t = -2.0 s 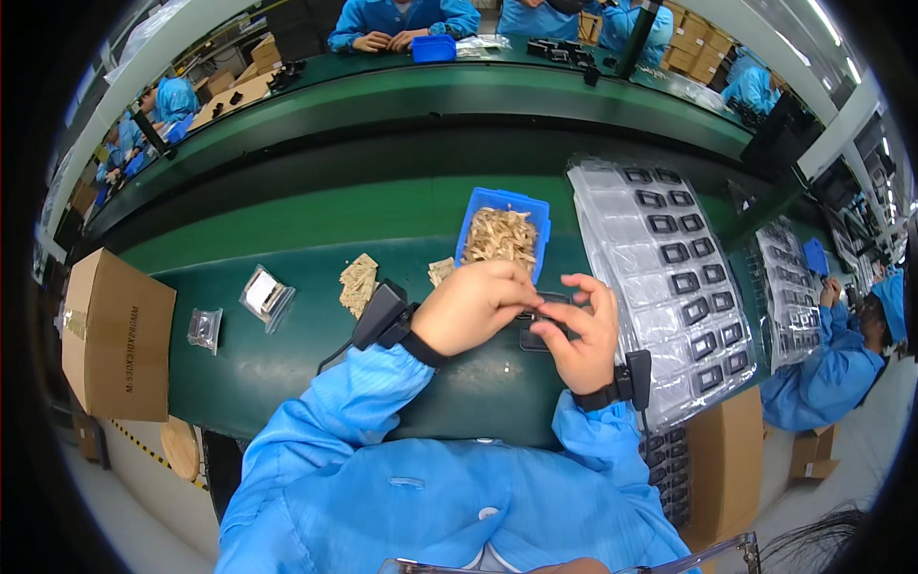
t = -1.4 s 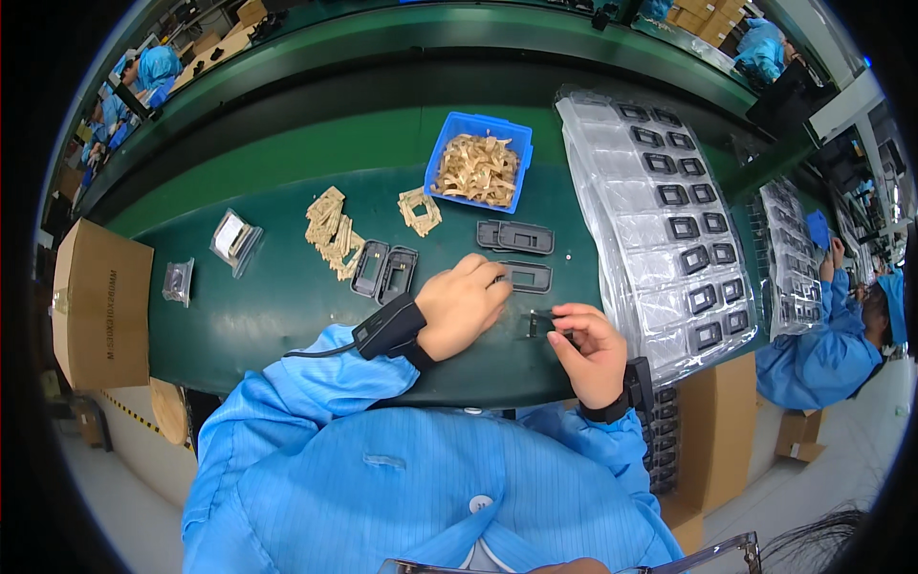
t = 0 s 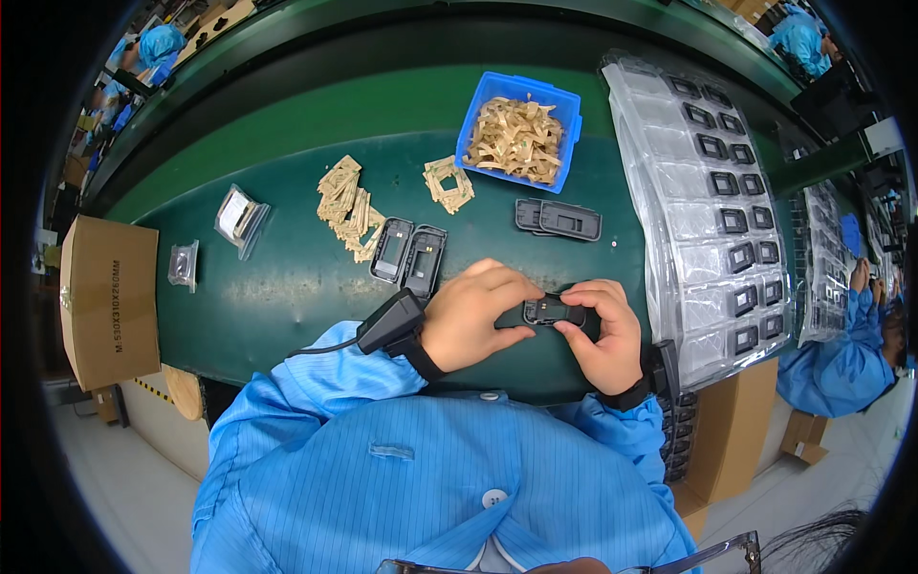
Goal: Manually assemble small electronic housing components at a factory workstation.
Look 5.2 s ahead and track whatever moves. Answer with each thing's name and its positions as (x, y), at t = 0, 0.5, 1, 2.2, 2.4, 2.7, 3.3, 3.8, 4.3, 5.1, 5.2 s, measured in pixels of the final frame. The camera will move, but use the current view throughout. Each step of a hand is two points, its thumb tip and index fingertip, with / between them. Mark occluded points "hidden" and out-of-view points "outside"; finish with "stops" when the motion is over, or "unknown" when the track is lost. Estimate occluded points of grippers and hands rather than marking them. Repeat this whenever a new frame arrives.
dark gray plastic housing: (539, 311) (548, 309) (546, 311) (561, 321) (556, 325) (599, 238) (540, 161) (543, 169) (559, 178) (563, 188) (563, 189)
left hand: (526, 329)/(536, 295) (529, 331)/(543, 301) (531, 337)/(539, 322) (553, 311)/(571, 290) (559, 300)/(565, 288) (580, 243)/(584, 232) (522, 137)/(512, 123) (528, 137)/(525, 135) (532, 152)/(543, 129) (548, 185)/(557, 168) (546, 184)/(556, 170)
right hand: (562, 326)/(569, 300) (563, 324)/(565, 298) (567, 325)/(564, 295) (566, 323)/(579, 306) (575, 307)/(583, 298) (605, 248)/(609, 223) (552, 183)/(566, 173) (551, 195)/(569, 174) (580, 177)/(577, 165) (575, 190)/(576, 178) (576, 191)/(574, 181)

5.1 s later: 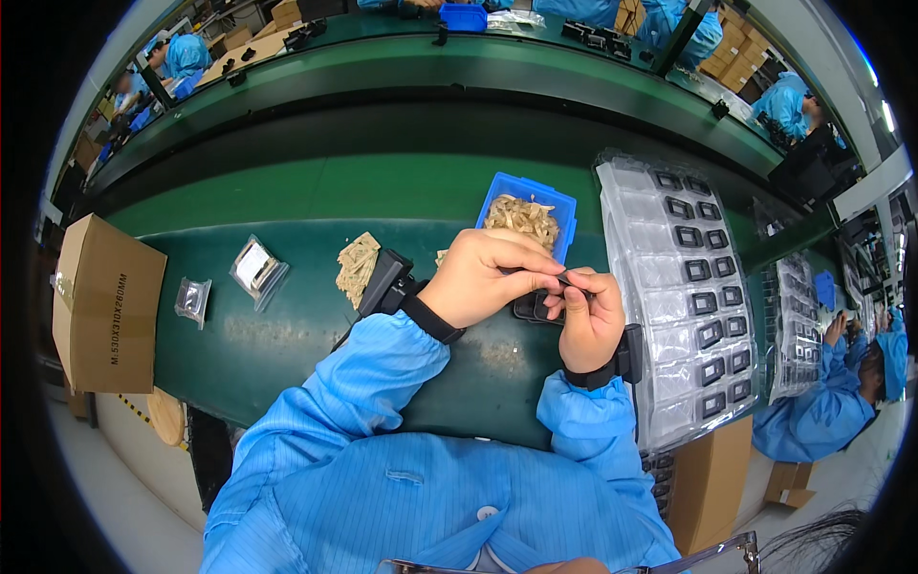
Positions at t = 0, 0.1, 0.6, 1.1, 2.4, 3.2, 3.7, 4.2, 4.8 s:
dark gray plastic housing: (556, 283) (556, 284) (562, 270) (556, 277) (557, 273) (554, 286) (557, 295) (455, 270) (416, 336)
left hand: (546, 283)/(554, 270) (544, 282)/(553, 271) (538, 264)/(523, 265) (544, 259)/(540, 252) (489, 219)/(485, 217) (533, 281)/(554, 262) (538, 286)/(543, 280) (454, 252)/(432, 254) (446, 262)/(431, 250)
right hand: (567, 287)/(568, 277) (567, 287)/(567, 279) (544, 282)/(553, 258) (569, 278)/(564, 259) (564, 278)/(570, 261) (559, 283)/(561, 269) (581, 272)/(569, 270) (581, 268)/(567, 252) (543, 275)/(535, 273)

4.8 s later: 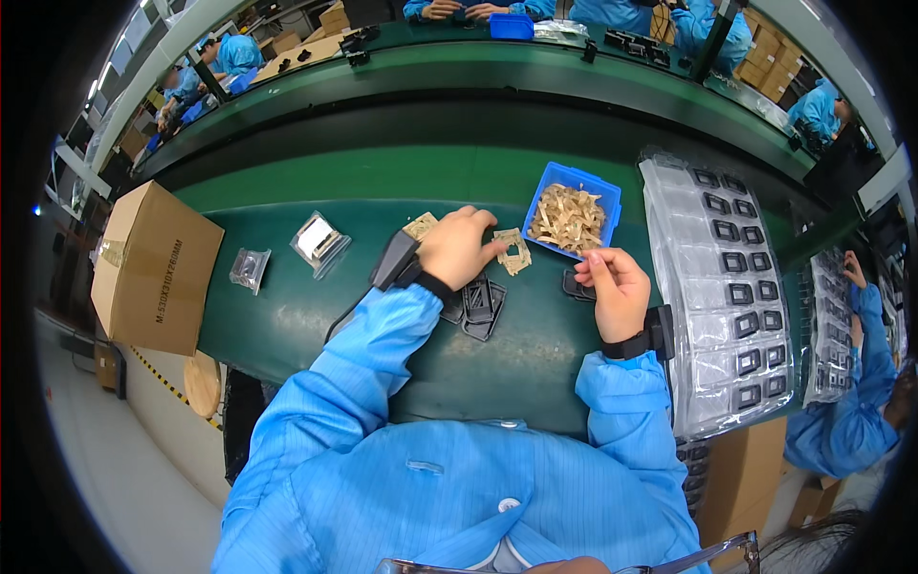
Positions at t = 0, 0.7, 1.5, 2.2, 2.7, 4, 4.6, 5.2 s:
thin rectangular adhesive frame: (511, 250) (507, 244) (546, 247) (587, 250) (571, 249) (575, 246) (590, 239) (596, 328)
left hand: (501, 243)/(487, 233) (493, 238)/(487, 233) (561, 268)/(571, 247) (566, 258)/(576, 243) (533, 212)/(531, 205) (559, 244)/(558, 247) (519, 212)/(514, 209) (587, 326)/(594, 321)
right hand: (590, 255)/(583, 255) (585, 257)/(579, 257) (581, 268)/(570, 254) (580, 260)/(578, 267) (578, 253)/(566, 257) (580, 254)/(583, 248) (595, 246)/(592, 247) (615, 336)/(603, 320)

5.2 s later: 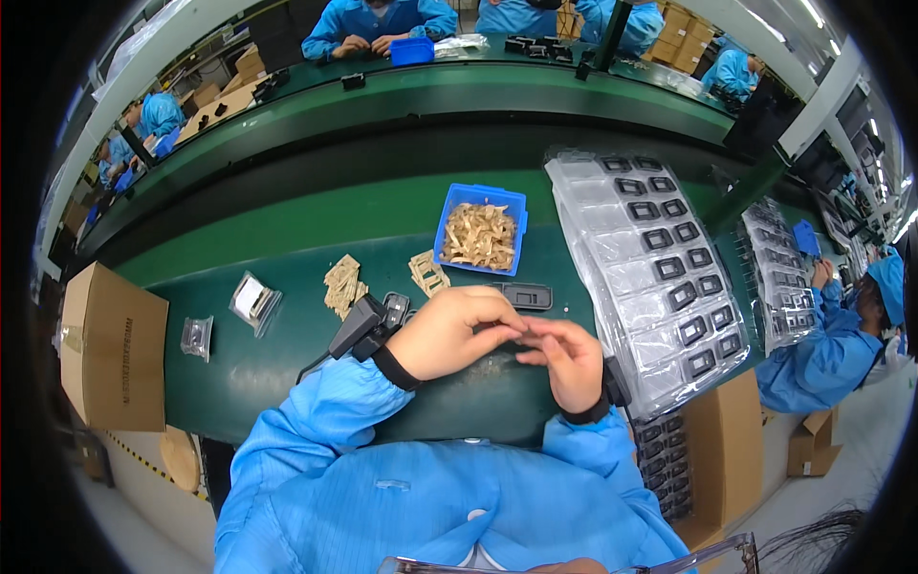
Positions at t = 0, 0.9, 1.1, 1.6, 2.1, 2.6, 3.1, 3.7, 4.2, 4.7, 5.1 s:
dark gray plastic housing: (525, 297) (526, 296) (525, 297) (536, 312) (518, 368) stops
thin rectangular adhesive frame: (522, 334) (551, 361) (551, 358) (569, 346) (544, 360) (516, 368) stops
left hand: (511, 335)/(517, 329) (509, 320)/(514, 304) (510, 315)/(508, 306) (518, 313)/(519, 302) (504, 372)/(502, 360) (498, 392)/(504, 364) (497, 390)/(505, 366) (498, 388)/(507, 365) (495, 388)/(502, 362) (493, 387)/(503, 363) (492, 389)/(505, 374)
right hand: (544, 338)/(530, 325) (554, 382)/(570, 364) (556, 380)/(572, 363) (565, 373)/(583, 355) (556, 377)/(567, 355) (532, 383)/(532, 359) stops

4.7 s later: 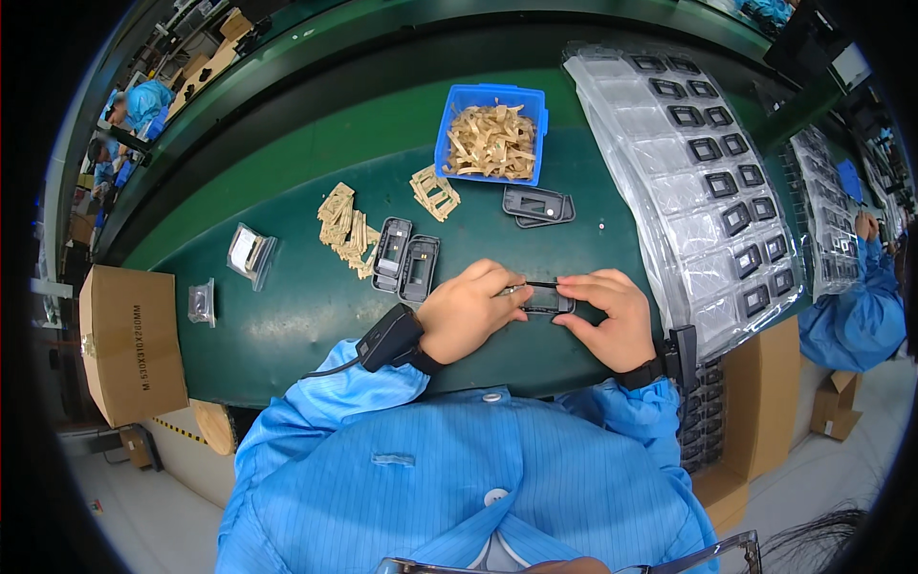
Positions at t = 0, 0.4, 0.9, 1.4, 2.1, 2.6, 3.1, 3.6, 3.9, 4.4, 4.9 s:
dark gray plastic housing: (539, 298) (540, 301) (541, 306) (555, 294) (555, 280) (553, 265) (499, 138) (504, 156) (504, 154) (498, 152) (523, 152)
left hand: (518, 322)/(529, 293) (517, 324)/(531, 307) (527, 350)/(535, 328) (538, 295)/(554, 260) (545, 278)/(543, 268) (534, 257)/(539, 246) (480, 131)/(485, 126) (490, 142)/(486, 125) (486, 140)/(474, 124) (483, 135)/(481, 131) (475, 135)/(475, 111)
right hand: (563, 321)/(564, 289) (563, 323)/(564, 289) (573, 303)/(576, 277) (558, 311)/(576, 275) (570, 284)/(576, 280) (559, 276)/(570, 258) (514, 149)/(509, 115) (536, 153)/(536, 144) (523, 170)/(530, 158) (512, 181)/(523, 155) (542, 150)/(541, 140)

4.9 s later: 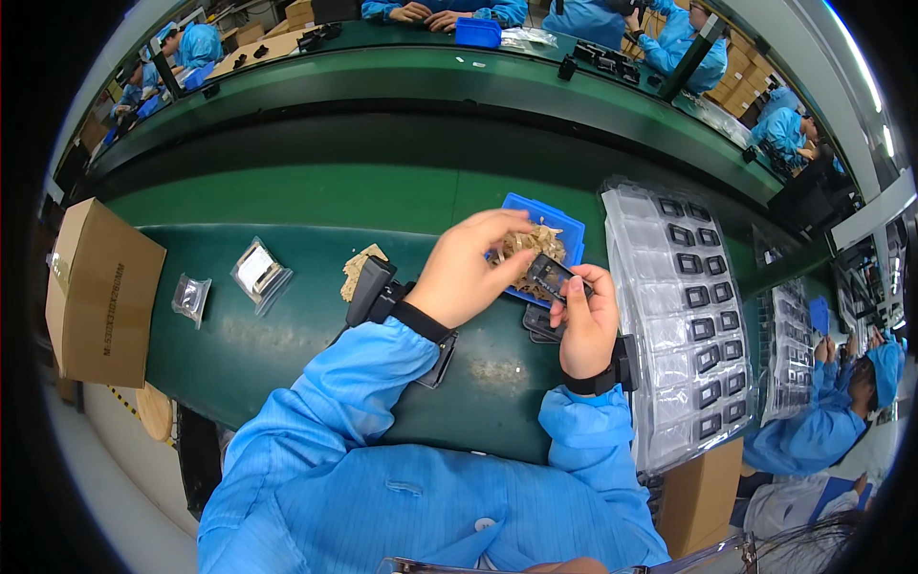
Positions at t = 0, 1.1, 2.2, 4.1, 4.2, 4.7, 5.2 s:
left hand: (522, 253)/(529, 231) (541, 285)/(546, 280) (534, 263)/(532, 243) (478, 225)/(477, 223) (493, 251)/(487, 248) (537, 274)/(548, 257) (532, 283)/(554, 264)
right hand: (572, 280)/(572, 269) (587, 282)/(584, 273) (556, 288)/(554, 268) (548, 283)/(567, 250) (575, 278)/(580, 254) (565, 281)/(556, 273) (563, 289)/(561, 274)

